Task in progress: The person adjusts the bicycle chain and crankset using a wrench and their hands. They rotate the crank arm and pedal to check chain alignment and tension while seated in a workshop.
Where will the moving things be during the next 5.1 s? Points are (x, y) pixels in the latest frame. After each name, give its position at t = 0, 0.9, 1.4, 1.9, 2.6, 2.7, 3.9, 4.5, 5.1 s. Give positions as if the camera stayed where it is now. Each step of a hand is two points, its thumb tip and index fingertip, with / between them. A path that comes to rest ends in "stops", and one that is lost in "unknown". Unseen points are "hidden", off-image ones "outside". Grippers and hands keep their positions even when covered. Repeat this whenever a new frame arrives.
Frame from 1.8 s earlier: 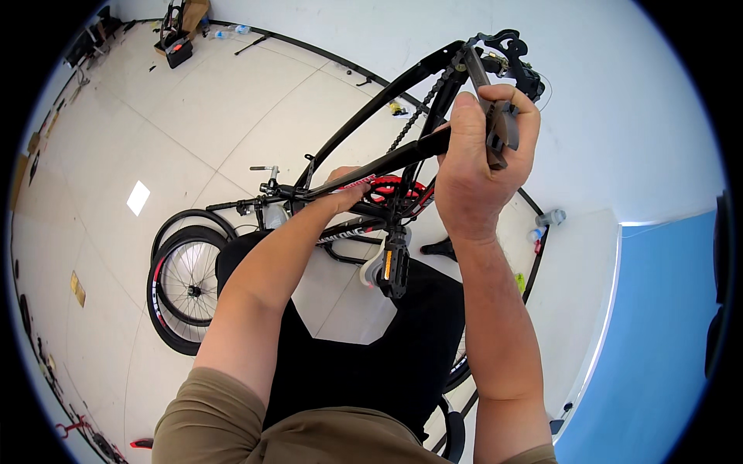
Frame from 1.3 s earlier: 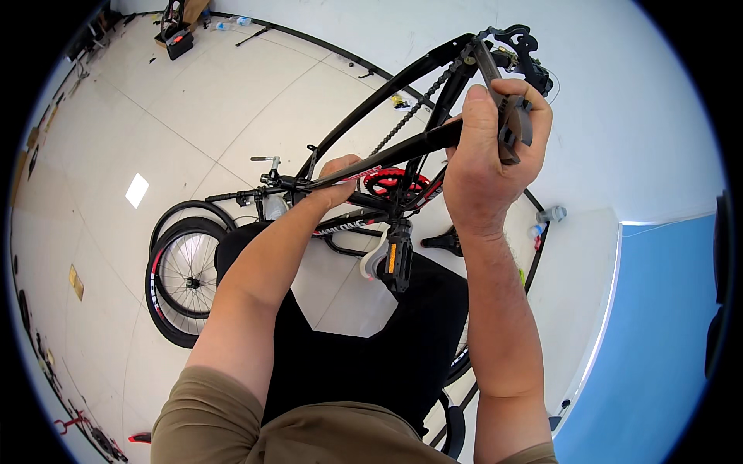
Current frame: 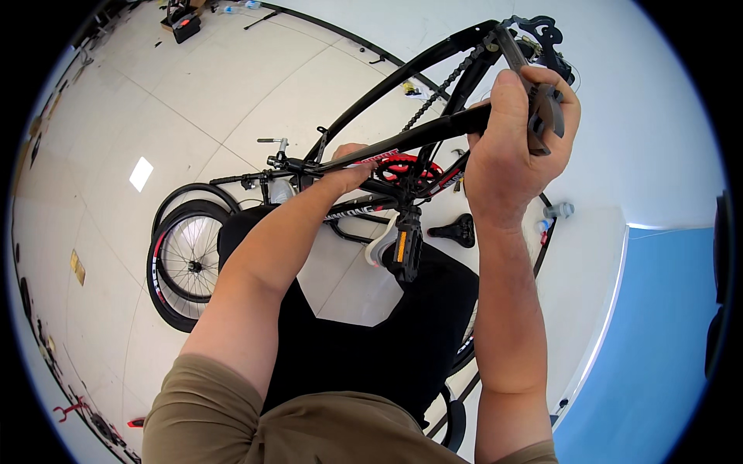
bicycle chain: (427, 104) (423, 105) (424, 104) (418, 90) (424, 89) (424, 88) (423, 93) (426, 94) (413, 96)

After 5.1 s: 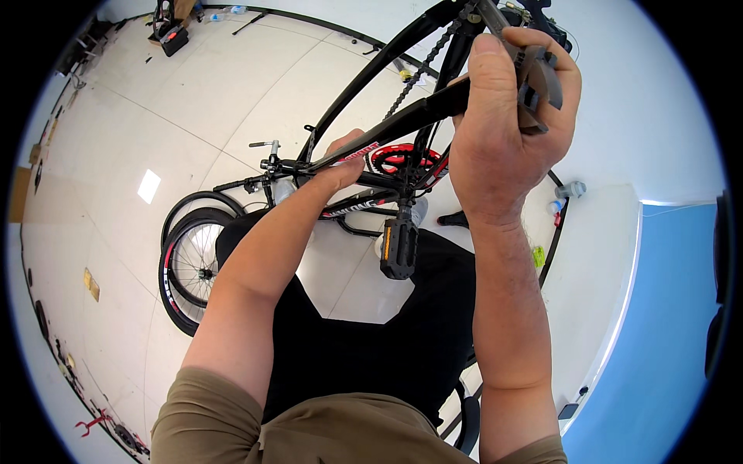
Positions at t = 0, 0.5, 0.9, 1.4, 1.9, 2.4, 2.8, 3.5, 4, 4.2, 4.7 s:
bicycle chain: (410, 85) (413, 83) (409, 83) (415, 82) (415, 83) (416, 86) (416, 85) (418, 85) stops

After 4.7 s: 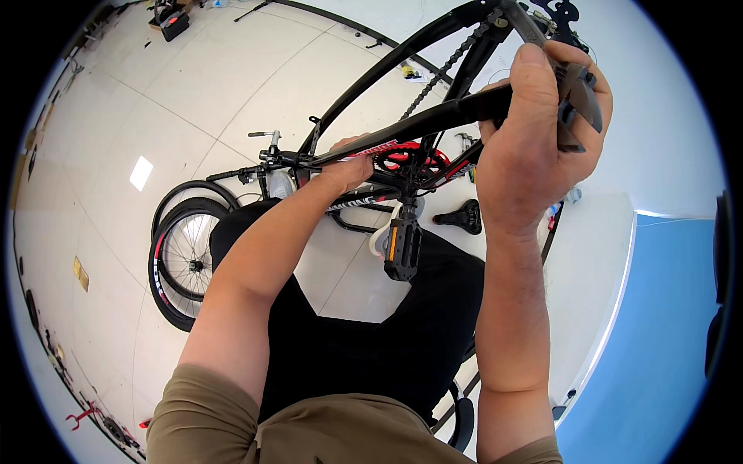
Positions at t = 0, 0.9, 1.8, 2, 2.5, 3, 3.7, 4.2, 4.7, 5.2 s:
black bicycle frame: (412, 126) (412, 123) (400, 114) (401, 113) (400, 112) (403, 113) (403, 112) (404, 113) stops
adjustable wrench: (565, 72) (569, 72) (574, 104) (574, 105) (575, 105) (578, 107) (577, 105) (580, 98) (578, 99) (579, 90)
bicycle chain: (428, 87) (427, 82) (429, 56) (430, 55) (432, 57) (433, 58) (432, 58) (430, 62) (446, 59) (446, 60)
right hand: (528, 55)/(544, 50) (531, 53)/(545, 47) (528, 45)/(540, 46) (529, 45)/(539, 47) (531, 45)/(540, 48) (532, 48)/(542, 47) (536, 49)/(542, 48) (542, 47)/(546, 41) (550, 49)/(554, 48) (540, 48)/(545, 42)

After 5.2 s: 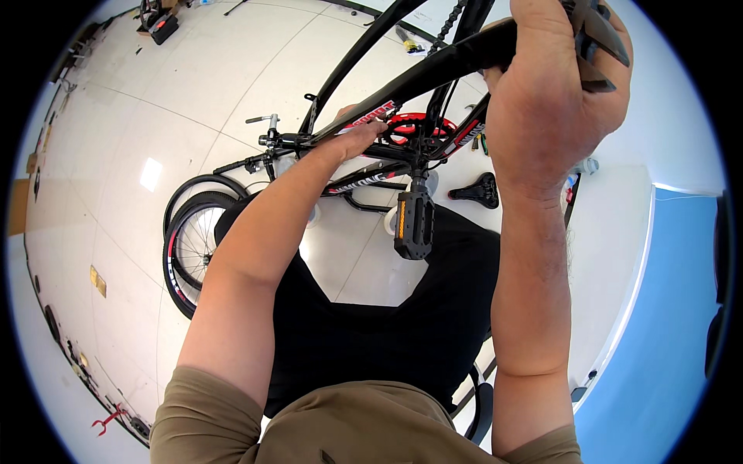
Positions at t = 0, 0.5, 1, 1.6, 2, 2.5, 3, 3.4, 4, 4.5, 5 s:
black bicycle frame: (406, 86) (406, 87) (409, 87) (398, 90) (418, 110) (418, 179) (494, 142) (507, 133) (505, 162) (528, 152) (514, 149)
adjustable wrench: (592, 35) (589, 33) (591, 30) (543, 9) (523, 22) (504, 5) outside outside (526, 18) (515, 3) (524, 3)
bicycle chain: (446, 28) (444, 28) (443, 36) (468, 21) (589, 101) (582, 112) (578, 113) (576, 120) (571, 129) (591, 128) (415, 66)
red crankset with black pedals: (418, 136) (417, 136) (418, 135) (437, 158) (461, 197) (478, 224) (516, 189) (535, 182) (506, 172) (548, 177) (374, 135)
left hand: (385, 128)/(382, 125) (380, 126)/(381, 124) (384, 126)/(381, 126) (361, 155)/(367, 150) (462, 108)/outside (554, 61)/(526, 19) (527, 5)/(520, 4) (526, 2)/outside (556, 30)/(559, 28) (550, 25)/(564, 18) (526, 13)/outside
right hand: outside outside outside outside (478, 11)/(507, 5) (447, 88)/(547, 30) (456, 184)/(455, 173) (417, 174)/(412, 168) (427, 177)/(426, 170) (409, 181)/(406, 178) (401, 156)/(404, 152)

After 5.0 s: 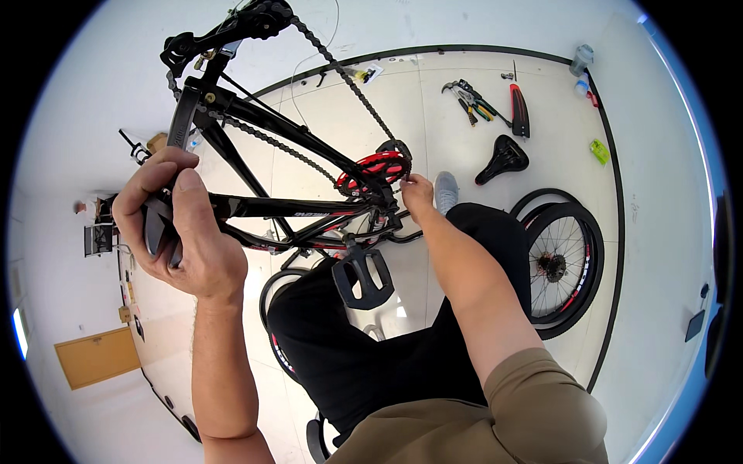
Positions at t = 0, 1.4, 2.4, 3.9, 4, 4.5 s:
black bicycle frame: (300, 208) (295, 206) (321, 203) (310, 202) stops
bicycle chain: (362, 99) (398, 106) (366, 104) (363, 96) (363, 96) (355, 89)
red crankset with black pedals: (374, 176) (363, 178) (404, 173) (389, 173) (389, 173) (383, 172)
right hand: (407, 179)/(409, 173) (447, 156)/(442, 151) (433, 127)/(423, 139) (419, 109)/(399, 121) (419, 108)/(399, 121) (405, 111)/(385, 126)

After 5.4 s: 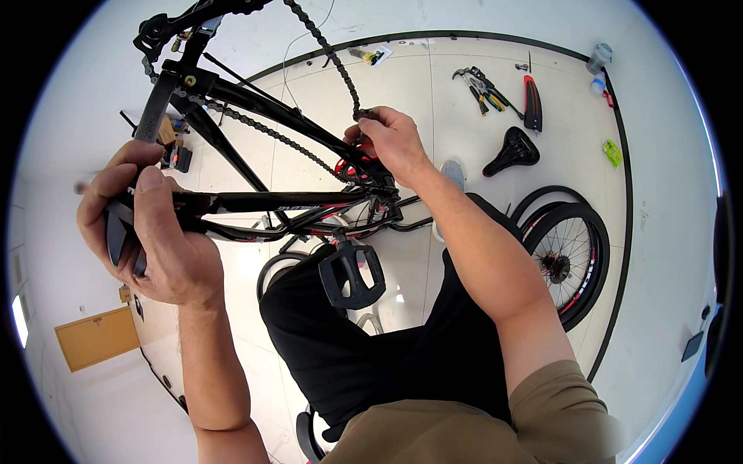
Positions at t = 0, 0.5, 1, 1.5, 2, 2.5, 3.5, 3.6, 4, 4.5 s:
black bicycle frame: (290, 201) (279, 200) (267, 199) (273, 198) (269, 199) (269, 199) (263, 202) stops
adjustable wrench: (131, 191) (129, 195) (128, 198) (128, 200) (127, 207) (132, 205) (142, 189) (140, 191) stops
bicycle chain: (342, 72) (352, 66) (335, 66) (334, 72) (330, 68) (338, 61) (351, 76) (349, 77) (350, 77) (365, 75)
left hand: (149, 172)/(125, 165) (143, 173)/(126, 163) (146, 171)/(126, 160) (142, 174)/(121, 162) (144, 177)/(122, 164) (147, 180)/(125, 167) (166, 163)/(141, 160) (163, 166)/(138, 163) stops
right hand: (363, 118)/(354, 124) (352, 116)/(345, 127) (329, 104)/(330, 122) (322, 114)/(323, 135) (319, 116)/(320, 140) (338, 108)/(339, 110) (394, 147)/(390, 135) (391, 149)/(388, 139) (394, 151)/(388, 143) (405, 149)/(406, 139)

